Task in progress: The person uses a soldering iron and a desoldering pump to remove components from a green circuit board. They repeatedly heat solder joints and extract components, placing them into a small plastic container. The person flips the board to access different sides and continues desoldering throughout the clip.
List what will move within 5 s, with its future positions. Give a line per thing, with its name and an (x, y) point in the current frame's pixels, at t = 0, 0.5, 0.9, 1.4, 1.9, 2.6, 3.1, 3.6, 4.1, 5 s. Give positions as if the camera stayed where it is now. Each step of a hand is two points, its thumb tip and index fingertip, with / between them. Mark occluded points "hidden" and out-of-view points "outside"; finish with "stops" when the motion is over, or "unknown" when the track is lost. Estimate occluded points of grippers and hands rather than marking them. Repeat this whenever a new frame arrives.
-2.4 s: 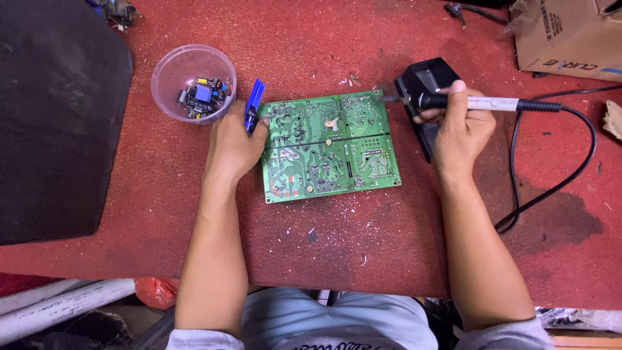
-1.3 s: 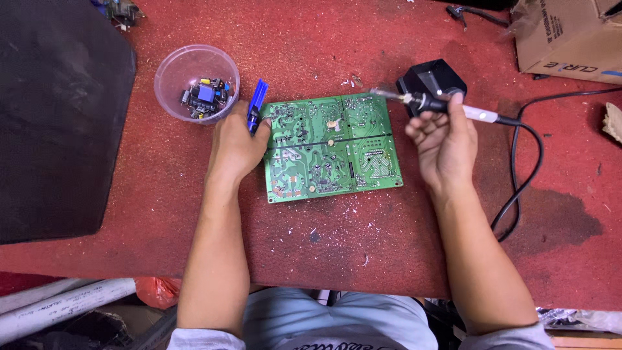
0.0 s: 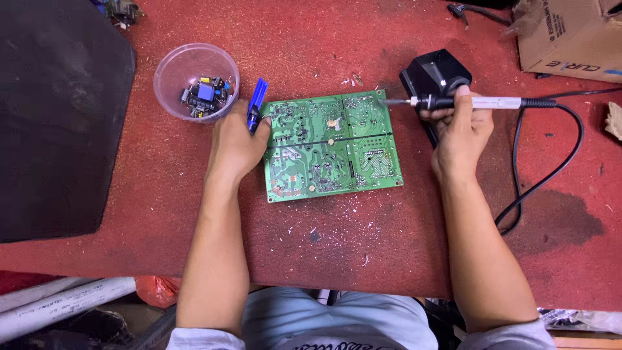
soldering iron: (466, 102) (455, 99) (458, 100) (450, 99) (446, 100) (444, 101) (451, 102) (444, 100) (449, 101) (437, 101)
right hand: (465, 90)/(454, 94) (453, 86)/(442, 92) (455, 88)/(444, 92) (448, 87)/(436, 91) (443, 89)/(432, 94) (442, 90)/(431, 95) (449, 90)/(437, 95) (440, 88)/(429, 93) (443, 87)/(435, 95) (430, 89)/(425, 94)

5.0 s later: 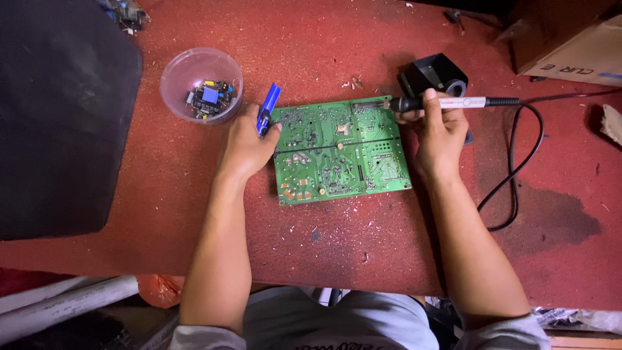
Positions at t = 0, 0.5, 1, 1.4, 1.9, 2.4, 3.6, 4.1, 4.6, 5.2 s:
soldering iron: (435, 103) (443, 107) (433, 106) (433, 108) (454, 114) (439, 117) (428, 118) (421, 116) (412, 118) (409, 118)
blue desoldering pump: (264, 119) (265, 119) (267, 119) (268, 119) (271, 120) (284, 123) (240, 117) stops
green circuit board: (341, 150) (342, 150) (345, 150) (346, 151) (350, 151) (360, 154) stops
left hand: (276, 126)/(265, 124) (278, 128)/(266, 125) (280, 129)/(267, 126) (278, 127)/(268, 126) (284, 131)/(274, 125) (292, 135)/(285, 126) (219, 98)/(260, 89) (225, 98)/(263, 94) stops
right hand: (429, 91)/(424, 97) (436, 94)/(431, 102) (427, 94)/(421, 100) (423, 97)/(418, 102) (447, 101)/(443, 106) (432, 107)/(431, 109) (422, 105)/(419, 108) (417, 103)/(411, 106) (405, 107)/(400, 109) (403, 107)/(399, 107)

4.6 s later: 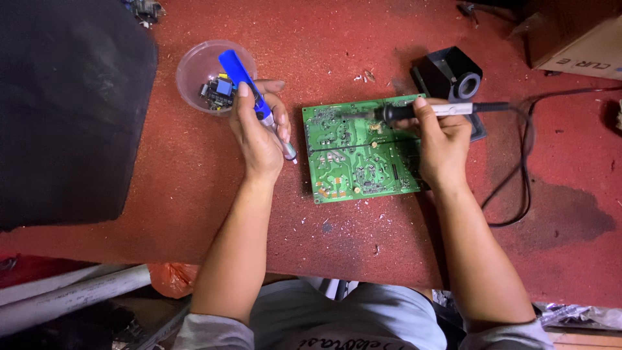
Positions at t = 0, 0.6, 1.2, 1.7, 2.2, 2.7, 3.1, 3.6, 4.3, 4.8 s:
soldering iron: (426, 111) (423, 111) (418, 109) (425, 111) (412, 112) (415, 111) (407, 111) (409, 114) (405, 114) (404, 117)
right hand: (419, 99)/(414, 101) (417, 99)/(412, 100) (411, 101)/(406, 99) (418, 100)/(413, 101) (404, 103)/(401, 103) (409, 101)/(405, 101) (400, 103)/(397, 102) (402, 105)/(397, 104) (398, 105)/(392, 106) (398, 107)/(392, 110)

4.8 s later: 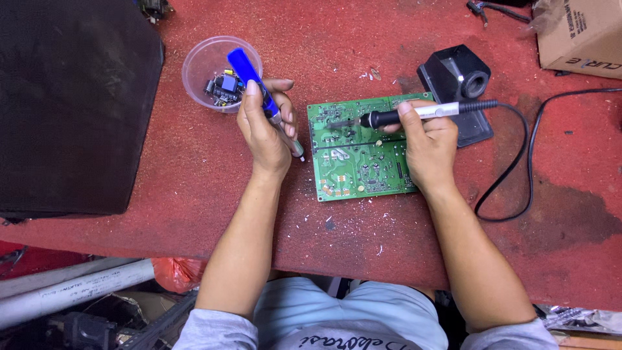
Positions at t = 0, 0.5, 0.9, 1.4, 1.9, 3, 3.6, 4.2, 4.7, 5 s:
soldering iron: (410, 115) (407, 115) (408, 116) (397, 120) (394, 120) (413, 145) (454, 161) (470, 163) (483, 169) (480, 169)
blue desoldering pump: (268, 106) (269, 106) (268, 107) (268, 106) (267, 106) (257, 110) (266, 110) (307, 112) stops
left hand: (251, 85)/(288, 84) (252, 85)/(290, 84) (250, 86)/(286, 84) (251, 85)/(287, 84) (249, 86)/(287, 84) (234, 89)/(274, 88) (234, 97)/(277, 92) (297, 105)/(316, 88) stops
right hand: (404, 104)/(398, 108) (400, 107)/(394, 107) (401, 107)/(395, 108) (386, 114)/(383, 114) (385, 115)/(383, 113) (406, 135)/(401, 137) (452, 150)/(446, 153) (470, 150)/(459, 157) (481, 158)/(475, 163) (482, 155)/(475, 161)

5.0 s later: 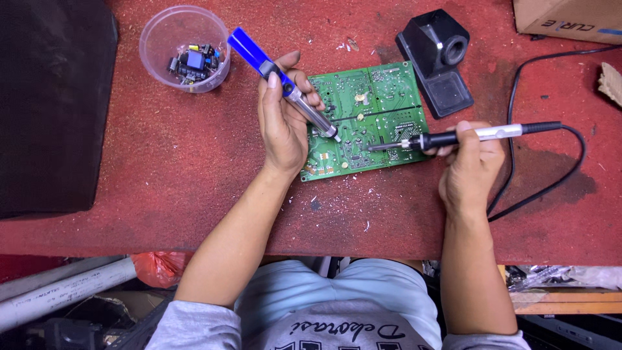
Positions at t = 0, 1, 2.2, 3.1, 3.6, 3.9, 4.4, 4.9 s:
soldering iron: (463, 137) (474, 146) (474, 150) (462, 153) (486, 151) (490, 152) (492, 152) (498, 152)
right hand: (464, 122)/(457, 129) (473, 134)/(464, 139) (472, 139)/(469, 143) (463, 142)/(456, 147) (485, 144)/(480, 149) (488, 146)/(484, 147) (491, 144)/(486, 146) (498, 144)/(491, 149)

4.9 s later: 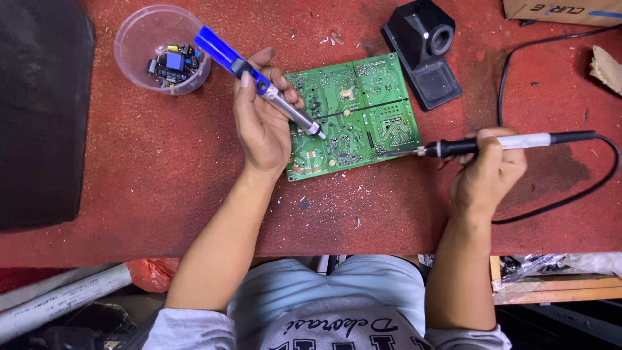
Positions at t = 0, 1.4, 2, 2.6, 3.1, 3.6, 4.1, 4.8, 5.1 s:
soldering iron: (486, 144) (482, 141) (486, 139) (494, 138) (497, 131) (484, 126) (510, 126) (508, 122) (475, 113)
right hand: (486, 136)/(479, 141) (483, 129)/(474, 136) (485, 128)/(480, 128) (492, 126)/(487, 126) (498, 120)/(492, 121) (481, 113)/(475, 116) (514, 112)/(501, 117) (510, 108)/(500, 112) (473, 100)/(466, 105)

